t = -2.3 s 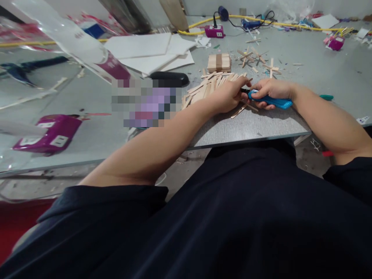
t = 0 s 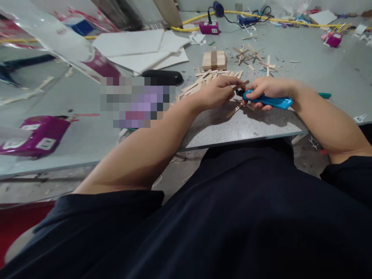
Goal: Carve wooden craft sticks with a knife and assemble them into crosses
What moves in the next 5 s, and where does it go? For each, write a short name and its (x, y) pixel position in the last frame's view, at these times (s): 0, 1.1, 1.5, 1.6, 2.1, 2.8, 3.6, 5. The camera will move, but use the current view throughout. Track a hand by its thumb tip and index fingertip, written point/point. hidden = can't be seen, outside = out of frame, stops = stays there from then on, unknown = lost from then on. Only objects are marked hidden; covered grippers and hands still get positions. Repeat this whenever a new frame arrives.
blue utility knife: (266, 99) (267, 99) (267, 99) (268, 99) (268, 99) (269, 99) (265, 71) (260, 81)
wooden craft stick: (242, 85) (241, 88) (240, 89) (240, 88) (240, 89) (242, 88) (238, 77) (242, 91)
right hand: (241, 99)/(245, 103) (246, 100)/(241, 100) (247, 103)/(238, 99) (248, 103)/(238, 101) (248, 101)/(236, 105) (244, 104)/(248, 105) (239, 72)/(253, 74) (239, 79)/(254, 94)

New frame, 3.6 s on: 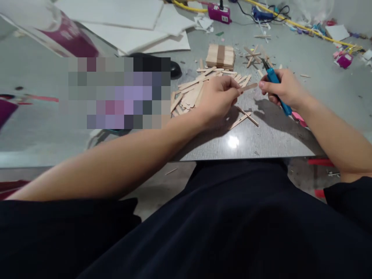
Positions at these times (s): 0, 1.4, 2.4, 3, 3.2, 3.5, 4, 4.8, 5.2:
blue utility knife: (277, 88) (272, 99) (314, 76) (300, 76) (291, 92) (275, 108) (273, 109) (269, 107) (275, 106)
wooden craft stick: (248, 88) (250, 105) (246, 115) (245, 114) (249, 114) (246, 119) (247, 124) (253, 125) (257, 125)
right hand: (250, 84)/(264, 87) (250, 93)/(263, 110) (301, 64)/(305, 80) (296, 69)/(286, 86) (278, 91)/(279, 95) (265, 108)/(267, 111) (262, 108)/(261, 113) (259, 111)/(271, 115) (261, 110)/(268, 111)

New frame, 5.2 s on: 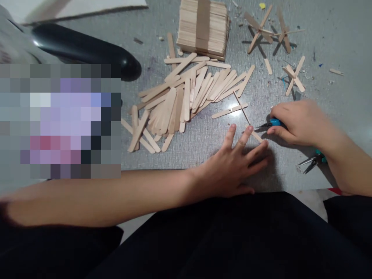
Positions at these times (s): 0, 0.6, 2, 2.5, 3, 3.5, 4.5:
blue utility knife: (282, 123) (281, 136) (279, 140) (280, 139) (280, 138) (278, 146) (275, 148)
wooden craft stick: (256, 136) (255, 135) (256, 134) (256, 134) (255, 134) (245, 144) (239, 146)
left hand: (246, 189)/(267, 165) (246, 188)/(270, 162) (248, 187)/(269, 161) (250, 189)/(270, 161) (249, 185)/(266, 163) (239, 154)/(231, 150) (228, 145)/(224, 151)
right hand: (264, 127)/(273, 123) (273, 138)/(272, 135) (274, 141)/(273, 139) (276, 142)/(274, 138) (274, 140)/(273, 138) (280, 144)/(271, 144) (275, 146)/(269, 149)

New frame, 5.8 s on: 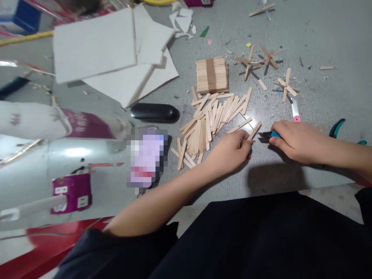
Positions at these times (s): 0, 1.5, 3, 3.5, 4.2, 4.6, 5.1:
blue utility knife: (282, 137) (278, 152) (277, 153) (277, 153) (277, 149) (277, 145) (274, 135)
wooden craft stick: (253, 133) (256, 143) (253, 144) stops
left hand: (248, 142)/(246, 151) (250, 150)/(240, 162) (249, 151)/(239, 164) (249, 152)/(239, 164) (246, 152)/(235, 167) (249, 151)/(240, 166) (251, 149)/(245, 162)
right hand: (269, 139)/(275, 138) (260, 153)/(269, 146) (260, 152)/(268, 148) (260, 152)/(269, 150) (262, 151)/(273, 148) (257, 149)/(268, 139) (255, 137)/(264, 131)

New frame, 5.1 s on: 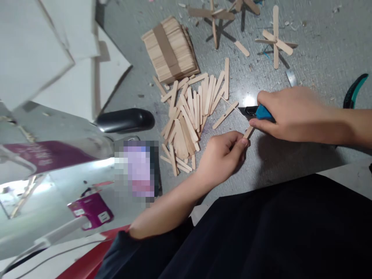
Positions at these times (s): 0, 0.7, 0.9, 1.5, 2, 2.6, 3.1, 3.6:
blue utility knife: (273, 115) (270, 123) (271, 123) (270, 117) (277, 123) (274, 123) (277, 127) (279, 125)
wooden craft stick: (248, 134) (237, 118) (238, 117) (237, 117) (244, 122) (244, 123) (252, 124) (249, 122)
left hand: (247, 138)/(244, 153) (240, 130)/(243, 144) (241, 130)/(244, 145) (239, 130)/(246, 136) (244, 132)/(247, 118) (245, 135)/(246, 118) (246, 134)/(242, 140) (248, 131)/(243, 147)
right hand: (250, 122)/(260, 111) (255, 130)/(259, 121) (255, 130)/(258, 120) (255, 125)/(260, 114) (256, 121)/(277, 132) (255, 122)/(280, 133) (263, 128)/(282, 139) (263, 126)/(280, 140)

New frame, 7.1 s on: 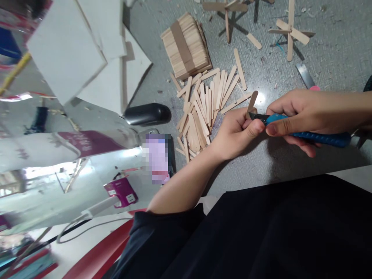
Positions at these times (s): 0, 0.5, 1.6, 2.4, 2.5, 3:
blue utility knife: (296, 129) (293, 131) (302, 137) (299, 146) (298, 147) (297, 153)
wooden craft stick: (251, 105) (250, 104) (255, 124) (251, 116) stops
left hand: (264, 123)/(244, 132) (267, 124)/(241, 130) (272, 145)/(249, 144) (255, 134)/(254, 138) (255, 137)/(253, 140) (257, 134)/(256, 141)
right hand: (251, 140)/(278, 137) (253, 142)/(273, 137) (268, 157)/(277, 153) (245, 138)/(270, 153) (244, 138)/(269, 153) (243, 137)/(265, 153)

